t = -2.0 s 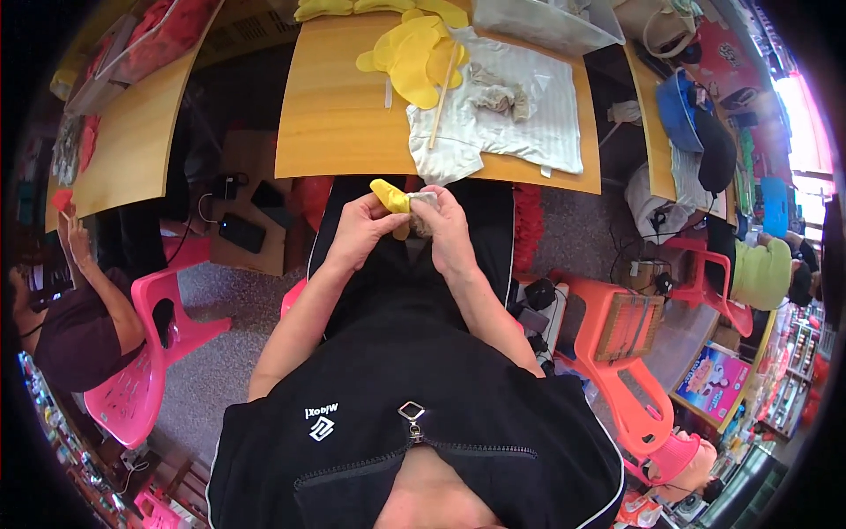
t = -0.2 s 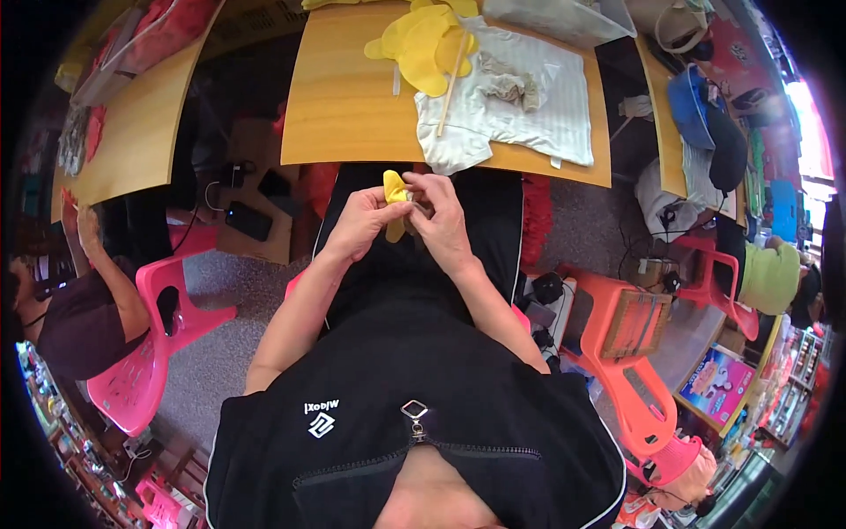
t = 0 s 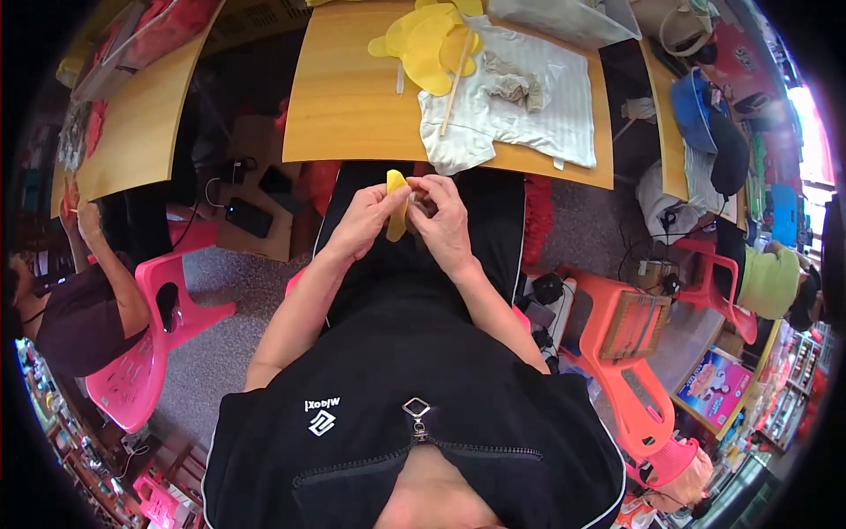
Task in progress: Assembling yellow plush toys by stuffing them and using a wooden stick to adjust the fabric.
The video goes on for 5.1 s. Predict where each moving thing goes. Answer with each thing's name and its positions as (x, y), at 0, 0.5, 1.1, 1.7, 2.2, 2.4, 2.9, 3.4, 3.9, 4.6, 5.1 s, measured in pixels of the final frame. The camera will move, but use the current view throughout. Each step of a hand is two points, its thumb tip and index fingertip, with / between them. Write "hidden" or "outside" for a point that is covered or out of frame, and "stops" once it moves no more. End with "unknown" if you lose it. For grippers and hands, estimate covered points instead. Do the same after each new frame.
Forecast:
yellow banana-shaped plush toy: (397, 201) (414, 196) (418, 195) (409, 197) (412, 206) (407, 201) (405, 208) (402, 206) (416, 195) (402, 189) (405, 192)
grey-beige filling sachet: (418, 194) (427, 188) (435, 195) hidden hidden hidden (423, 210) (423, 208) (437, 196) (424, 200) (426, 197)
left hand: (407, 191)/(416, 196) (407, 185)/(415, 192) (416, 202)/(417, 201) (411, 205)/(415, 199) (418, 215)/(419, 207) (412, 211)/(413, 203) (412, 225)/(414, 210) (412, 225)/(415, 209) (417, 205)/(425, 203) (408, 194)/(415, 182) (408, 198)/(419, 196)
right hand: (410, 204)/(413, 183) (426, 193)/(426, 180) (427, 196)/(434, 186) (419, 209)/(418, 197) (421, 198)/(420, 183) (419, 194)/(415, 180) (414, 206)/(414, 203) (418, 210)/(421, 206) (429, 197)/(435, 193) (417, 204)/(417, 192) (421, 204)/(423, 191)

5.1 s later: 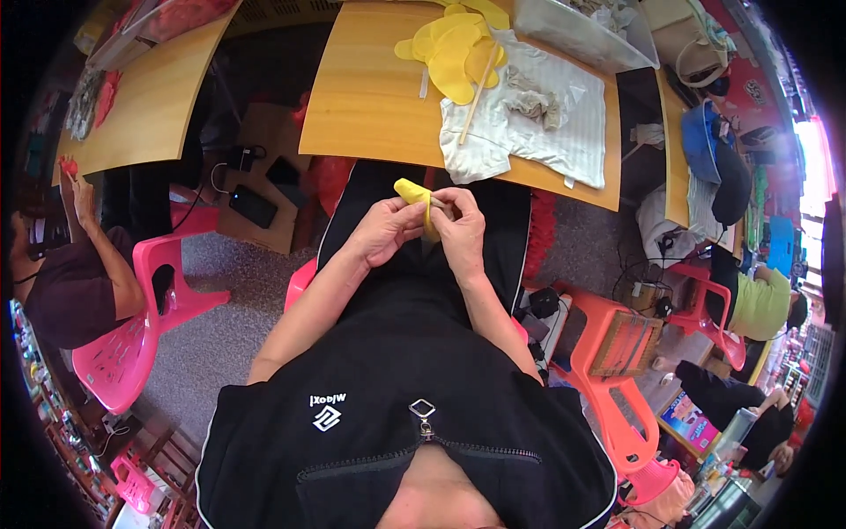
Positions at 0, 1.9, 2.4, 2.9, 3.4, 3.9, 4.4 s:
yellow banana-shaped plush toy: (418, 197) (410, 207) (422, 194) (415, 189) (408, 212) (411, 217) (432, 185)
grey-beige filling sachet: (439, 204) (427, 206) (447, 200) (431, 176) (409, 185) (416, 204) (410, 195)
left hand: (421, 203)/(431, 203) (405, 201)/(407, 194) (423, 196)/(421, 186) (408, 180)/(412, 169) (402, 190)/(418, 182) (414, 197)/(410, 197) (422, 196)/(425, 183)
right hand: (433, 210)/(436, 197) (417, 202)/(417, 193) (434, 200)/(438, 187) (429, 203)/(450, 165) (441, 203)/(443, 192) (438, 206)/(441, 198) (434, 199)/(441, 197)

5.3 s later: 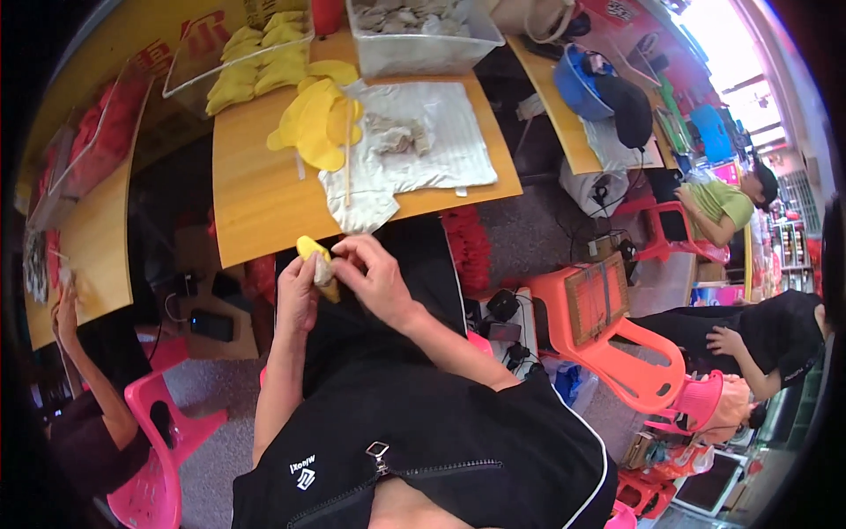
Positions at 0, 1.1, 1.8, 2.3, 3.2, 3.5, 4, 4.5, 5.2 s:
yellow banana-shaped plush toy: (319, 262) (324, 263) (321, 257) (323, 263) (323, 276) (317, 276) (317, 284) (319, 294) (319, 263)
grey-beige filling sachet: (322, 271) (335, 256) hidden hidden hidden (327, 279) (319, 277) (323, 268) (329, 253)
left hand: (313, 252)/(322, 254) (318, 255)/(330, 249) (317, 256)/(327, 246) (311, 258)/(322, 248) (314, 265)/(327, 258) (307, 262)/(322, 254) (315, 270)/(328, 251) (326, 274)/(337, 264) (306, 275)/(314, 232)
right hand: (337, 266)/(343, 254) (340, 264)/(341, 255) (336, 266)/(333, 256) (333, 273)/(336, 264) (335, 272)/(336, 265) (336, 277)/(335, 267) (332, 268)/(324, 261) (347, 280)/(332, 277) (349, 262)/(344, 254)

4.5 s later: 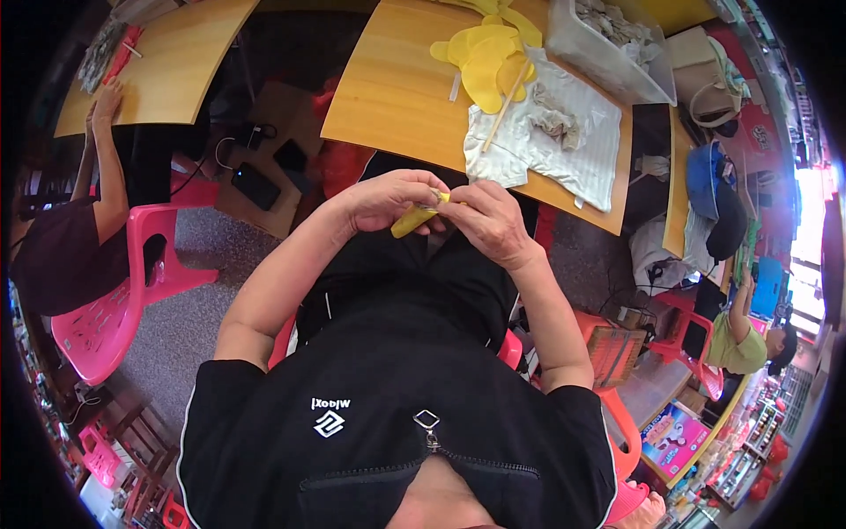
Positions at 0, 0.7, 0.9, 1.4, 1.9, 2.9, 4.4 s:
yellow banana-shaped plush toy: (416, 216) (441, 189) (429, 174) (425, 171) (424, 180) (425, 189) (437, 111)
grey-beige filling sachet: (435, 194) (457, 185) (451, 172) (442, 180) (440, 187) hidden hidden
left hand: (435, 201)/(448, 198) (430, 193)/(451, 157) (437, 195)/(447, 166) (430, 171)/(443, 167) (427, 172)/(439, 177) (426, 176)/(435, 185) (391, 185)/(403, 189)
right hand: (452, 219)/(444, 209) (466, 204)/(471, 195) (461, 192)/(464, 186) (433, 199)/(437, 192) (434, 199)/(436, 204) (432, 211)/(436, 203) (443, 107)/(457, 109)

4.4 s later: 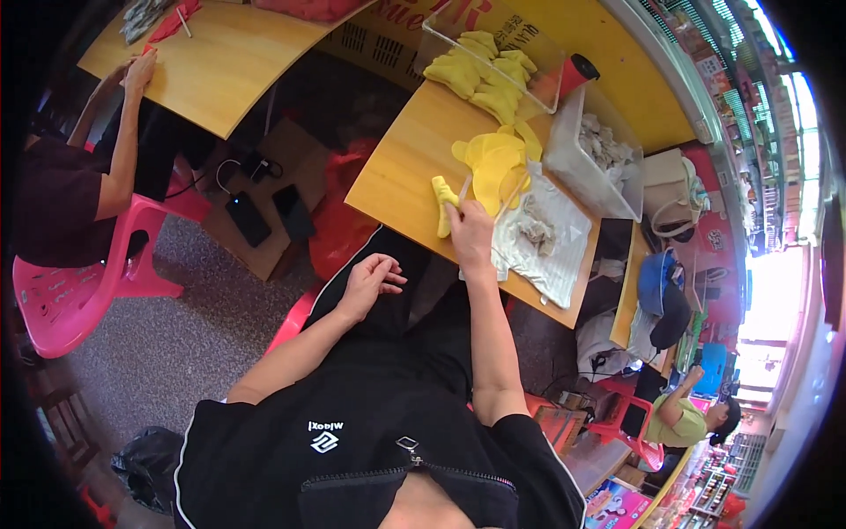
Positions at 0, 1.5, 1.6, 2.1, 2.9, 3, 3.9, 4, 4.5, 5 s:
yellow banana-shaped plush toy: (446, 205) (486, 188) (481, 180) (435, 206) (430, 229) (469, 196) (414, 239) (415, 241) (404, 254) (411, 276)
left hand: (388, 260)/(397, 265) (369, 237)/(384, 235) (384, 245)/(392, 244) (394, 256)/(398, 257) (393, 233)/(397, 225) (372, 230)/(378, 221) (399, 234)/(401, 222) (399, 234)/(401, 223) (398, 260)/(399, 246) (411, 283)/(409, 275)
right hand: (452, 204)/(463, 208) (486, 217)/(498, 207) (477, 200)/(487, 192) (445, 207)/(448, 201) (430, 246)/(440, 234) (471, 213)/(485, 203) (429, 234)/(425, 231) (428, 237)/(425, 230) (412, 268)/(417, 255) (423, 283)/(422, 270)

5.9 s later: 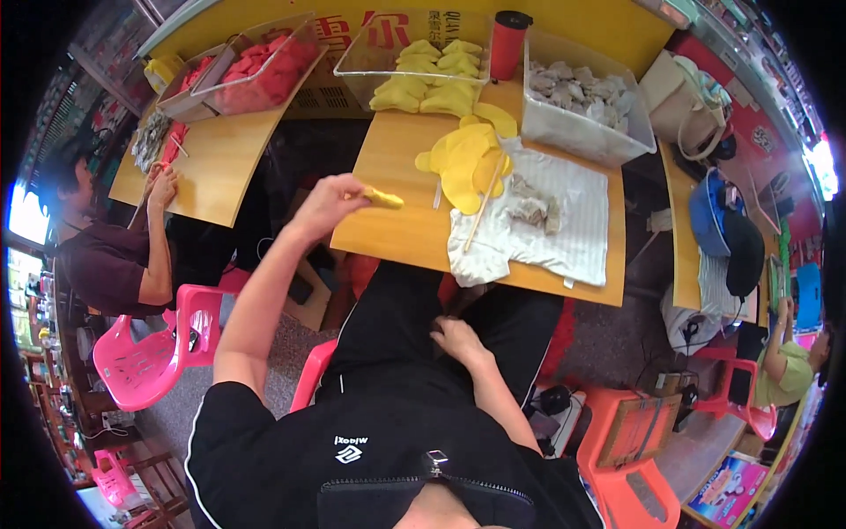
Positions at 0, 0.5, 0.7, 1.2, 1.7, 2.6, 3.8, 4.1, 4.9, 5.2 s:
yellow banana-shaped plush toy: (381, 198) (427, 48) (436, 70) (445, 88) (449, 77) hidden hidden hidden hidden hidden
flat yellow fabric shell: hidden hidden hidden hidden hidden (479, 159) (468, 309) (442, 295) (454, 305) (443, 313)
left hand: (367, 200)/(365, 195) (417, 45)/(417, 38) (433, 71)/(434, 67) (447, 94)/(448, 90) (451, 48)/(454, 33) (383, 364)/(401, 356) (443, 308)/(447, 303) (442, 304)/(441, 301) (444, 309)/(455, 291) (442, 309)/(450, 300)
right hand: (433, 334)/(438, 325) (431, 338)/(436, 328) (431, 338)/(436, 329) (432, 333)/(436, 323) (432, 330)/(435, 321) (470, 180)/(483, 174) (476, 314)/(478, 301) (466, 318)/(468, 307) (446, 323)/(451, 317) (442, 329)/(445, 323)

